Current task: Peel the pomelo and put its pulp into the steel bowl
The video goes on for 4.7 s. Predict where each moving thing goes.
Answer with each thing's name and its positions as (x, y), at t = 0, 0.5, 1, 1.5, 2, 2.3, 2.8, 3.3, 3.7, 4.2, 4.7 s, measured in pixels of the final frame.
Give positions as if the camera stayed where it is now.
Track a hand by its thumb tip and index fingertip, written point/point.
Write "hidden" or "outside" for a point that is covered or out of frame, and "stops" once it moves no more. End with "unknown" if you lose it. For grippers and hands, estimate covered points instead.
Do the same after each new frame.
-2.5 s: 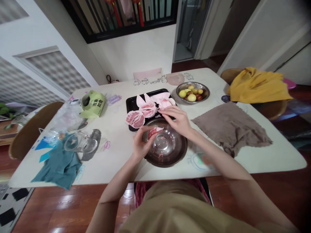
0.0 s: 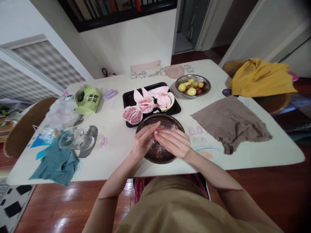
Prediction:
pale pomelo membrane strip: hidden hidden (162, 130) (157, 131) (162, 132) (167, 129) (171, 119) (169, 100) hidden hidden hidden
left hand: (155, 133)/(160, 125) (156, 136)/(159, 127) (156, 134)/(160, 128) (157, 135)/(159, 128) (154, 135)/(156, 132) (154, 136)/(153, 134) (152, 137)/(149, 135) (156, 133)/(158, 129) (156, 131)/(157, 127) (158, 133)/(156, 124) (160, 134)/(156, 127)
right hand: (159, 140)/(152, 139) (160, 139)/(155, 136) (166, 134)/(161, 130) (158, 139)/(155, 134) (167, 133)/(163, 132) (171, 130)/(166, 129) (176, 122)/(173, 121) (169, 102)/(167, 101) (163, 118)/(158, 115) (162, 132)/(161, 125) (165, 132)/(161, 129)

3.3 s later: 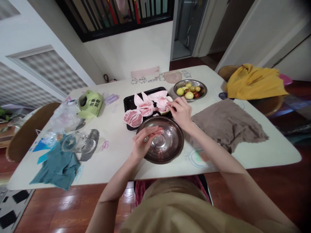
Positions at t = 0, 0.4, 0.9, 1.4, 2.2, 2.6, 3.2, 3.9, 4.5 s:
pink pomelo segment: (155, 133) (153, 133) (157, 130) (154, 132) (154, 136) (154, 134) (158, 134) (157, 136) (160, 137)
left hand: (156, 135)/(158, 130) (156, 133)/(157, 129) (158, 134)/(156, 126) (160, 136)/(156, 129) (159, 140)/(155, 132) (159, 138)/(156, 129) (158, 139)/(161, 135) (160, 140)/(161, 132) (157, 146)/(162, 141)
right hand: (168, 105)/(166, 104) (163, 121)/(158, 118) (162, 134)/(161, 127) (164, 134)/(160, 131) (164, 134)/(161, 133) (164, 133)/(160, 131) (165, 132)/(163, 134) (163, 135)/(161, 136) (162, 139)/(161, 140)

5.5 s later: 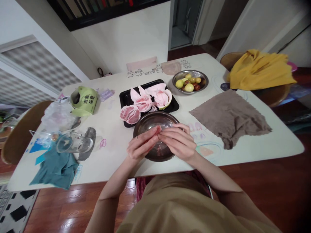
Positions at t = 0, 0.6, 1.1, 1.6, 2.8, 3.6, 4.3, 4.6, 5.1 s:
pink pomelo segment: (156, 133) (158, 137) (157, 136) (157, 135) (151, 129) (151, 129) (155, 134) (155, 133) (153, 132)
right hand: (163, 140)/(157, 138) (163, 140)/(160, 140) (163, 138)/(161, 139) (161, 136)/(161, 136) (167, 106)/(168, 107) (159, 132)/(153, 132) (162, 136)/(157, 139) (162, 133)/(157, 132) (158, 133)/(158, 134)

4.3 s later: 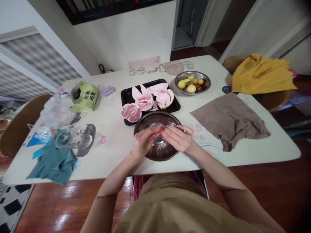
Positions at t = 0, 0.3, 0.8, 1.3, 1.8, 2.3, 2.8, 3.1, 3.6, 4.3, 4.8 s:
left hand: (156, 135)/(162, 127) (155, 135)/(159, 129) (159, 138)/(158, 129) (157, 133)/(156, 127) (157, 135)/(158, 129) (157, 134)/(155, 124) (157, 133)/(154, 126) (158, 132)/(156, 126) (157, 131)/(157, 122) (155, 133)/(157, 128) (161, 136)/(159, 126)
right hand: (163, 136)/(158, 138) (163, 133)/(159, 132) (160, 132)/(159, 134) (164, 131)/(159, 125) (165, 132)/(160, 126) (163, 133)/(159, 124) (161, 130)/(159, 124) (161, 130)/(163, 120) (161, 130)/(162, 124) (162, 130)/(162, 129) (161, 132)/(161, 129)

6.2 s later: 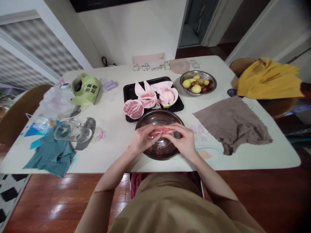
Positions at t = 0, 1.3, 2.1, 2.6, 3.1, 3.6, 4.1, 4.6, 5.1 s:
left hand: (162, 134)/(163, 128) (156, 136)/(165, 133) (159, 132)/(157, 125) (162, 134)/(160, 121) (160, 133)/(157, 124) (159, 133)/(156, 127) (155, 133)/(155, 128) (155, 133)/(158, 131) (154, 134)/(157, 131)
right hand: (162, 134)/(163, 128) (167, 133)/(163, 131) (166, 133)/(163, 127) (162, 132)/(159, 122) (164, 130)/(161, 121) (166, 133)/(161, 122) (165, 133)/(161, 122) (166, 131)/(160, 122) (166, 133)/(160, 125)

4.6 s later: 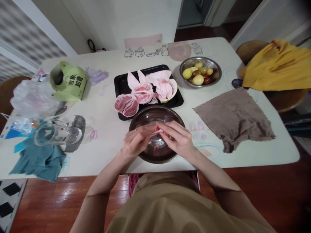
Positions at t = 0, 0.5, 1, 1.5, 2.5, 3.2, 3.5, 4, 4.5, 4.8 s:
left hand: (150, 134)/(154, 133) (150, 136)/(152, 134) (154, 137)/(161, 136) (155, 137)/(160, 136) (155, 133)/(154, 126) (158, 140)/(158, 136) (162, 141)/(152, 121) (158, 138)/(155, 125) (158, 140)/(159, 127) (158, 140)/(160, 129)
right hand: (163, 132)/(156, 123) (163, 136)/(156, 128) (164, 133)/(156, 125) (165, 131)/(156, 127) (164, 132)/(156, 127) (162, 139)/(159, 138) (164, 132)/(160, 133) (160, 138)/(156, 135) (161, 137)/(154, 134) (164, 135)/(159, 132)

